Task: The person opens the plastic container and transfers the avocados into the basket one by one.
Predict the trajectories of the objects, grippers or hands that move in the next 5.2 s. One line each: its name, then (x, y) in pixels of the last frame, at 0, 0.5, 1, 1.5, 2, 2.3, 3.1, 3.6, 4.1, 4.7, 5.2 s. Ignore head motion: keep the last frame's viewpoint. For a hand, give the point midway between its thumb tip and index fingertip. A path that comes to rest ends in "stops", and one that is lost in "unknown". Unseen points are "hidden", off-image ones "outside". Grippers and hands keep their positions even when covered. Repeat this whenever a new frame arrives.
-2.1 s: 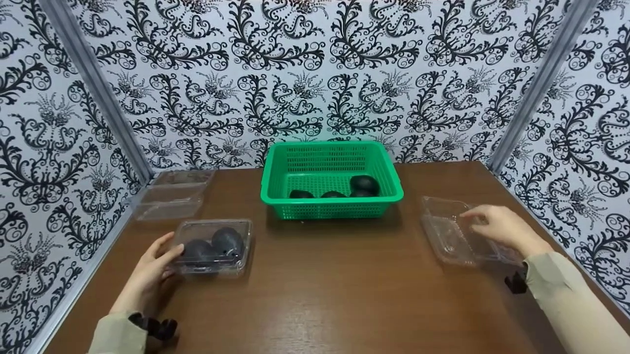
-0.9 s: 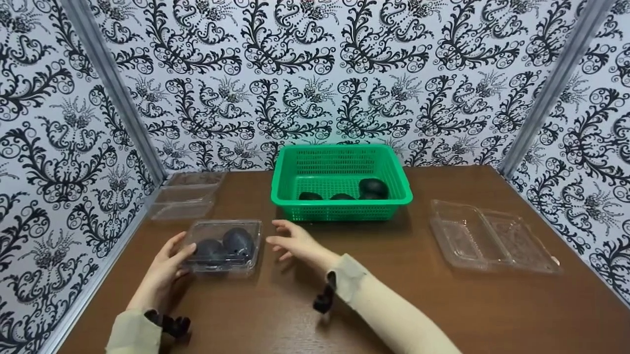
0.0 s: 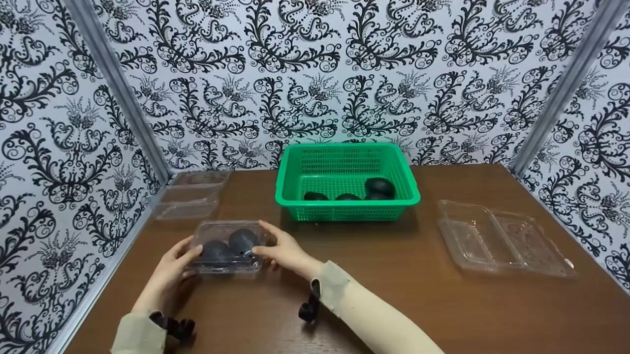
clear plastic clamshell container: (228, 247) (241, 251) (261, 256) (290, 257) (319, 258) (333, 259) (347, 258) stops
dark avocado: (244, 243) (256, 247) (276, 251) (303, 253) (332, 255) (346, 256) (358, 254) hidden hidden hidden hidden
dark avocado: (216, 253) (228, 257) (248, 263) (275, 264) (304, 263) (319, 264) (332, 262) stops
left hand: (199, 244) (212, 250) (230, 256) (257, 258) (285, 257) (300, 257) (312, 255) (309, 257) (309, 259) stops
right hand: (258, 238) (271, 242) (294, 245) (322, 246) (351, 248) (366, 249) (381, 246) (339, 269) (333, 276) (328, 270) (328, 268)

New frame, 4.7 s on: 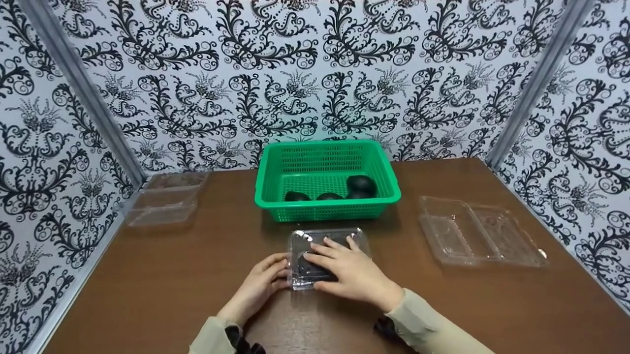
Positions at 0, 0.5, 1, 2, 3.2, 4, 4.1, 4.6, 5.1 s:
left hand: (292, 262) (293, 265) (291, 266) (291, 264) (295, 277) stops
right hand: (310, 273) (310, 271) (310, 269) (311, 270) (346, 270) (346, 267) (347, 267) (347, 265) (349, 247)

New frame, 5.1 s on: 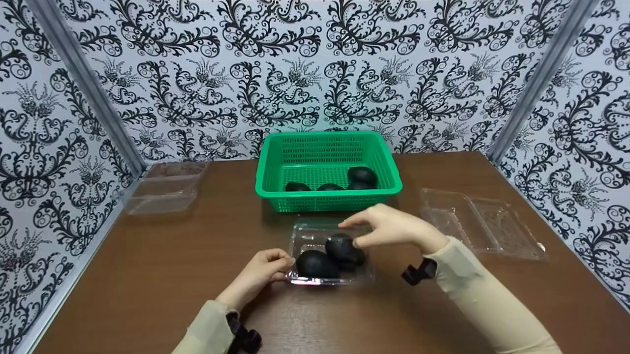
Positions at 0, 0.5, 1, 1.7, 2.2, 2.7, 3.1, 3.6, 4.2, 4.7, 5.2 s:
dark avocado: (345, 250) (341, 257) (326, 274) (315, 273) (318, 267) stops
dark avocado: (316, 265) (310, 267) (293, 268) (291, 255) (295, 248) (297, 243) stops
left hand: (293, 267) (288, 262) (282, 247) (292, 231) (294, 224) (292, 219) (289, 217) (281, 238) (286, 249) stops
right hand: (350, 237) (353, 205) (374, 210) (398, 248) (392, 254) (393, 254) (396, 255) (396, 258) (381, 251) (340, 245) (320, 266)

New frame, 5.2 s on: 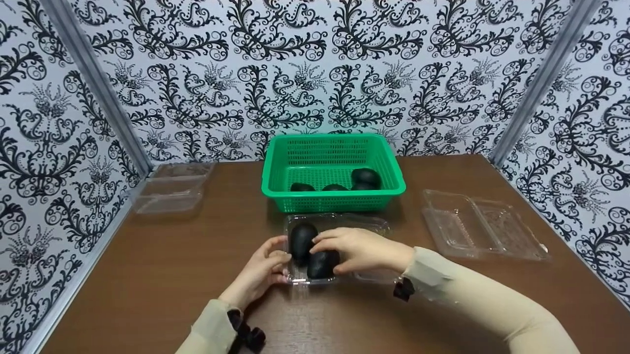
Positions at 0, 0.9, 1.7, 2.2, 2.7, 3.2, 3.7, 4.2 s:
dark avocado: (323, 262) (323, 265) (323, 265) (324, 263) (323, 256) (327, 246) (331, 232) (328, 217)
right hand: (325, 264) (321, 270) (320, 271) (322, 266) (322, 260) (325, 249) (329, 235) (326, 219)

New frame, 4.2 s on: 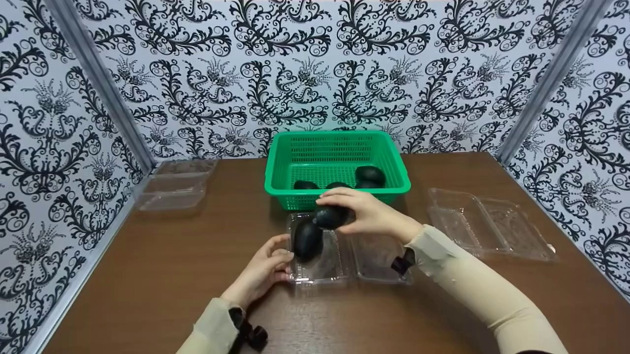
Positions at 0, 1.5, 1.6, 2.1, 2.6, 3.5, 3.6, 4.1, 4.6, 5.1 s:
dark avocado: (332, 215) (334, 163) (332, 162) (335, 156) (337, 160) (328, 169) stops
right hand: (329, 218) (332, 167) (331, 165) (332, 160) (335, 163) (327, 173) stops

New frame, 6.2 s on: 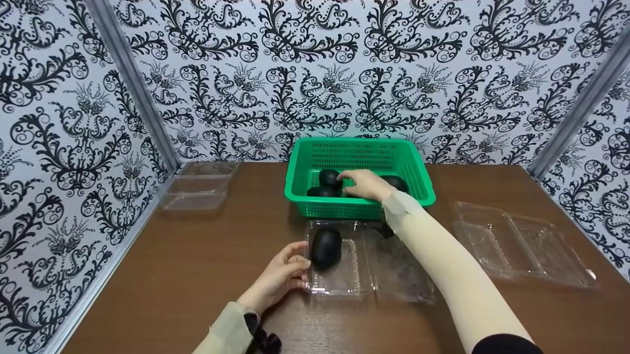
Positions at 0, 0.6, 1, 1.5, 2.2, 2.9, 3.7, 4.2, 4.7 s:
right hand: (341, 187) (341, 197) (334, 241) (327, 259) (326, 255) (327, 256) (326, 259) (327, 263) (331, 263)

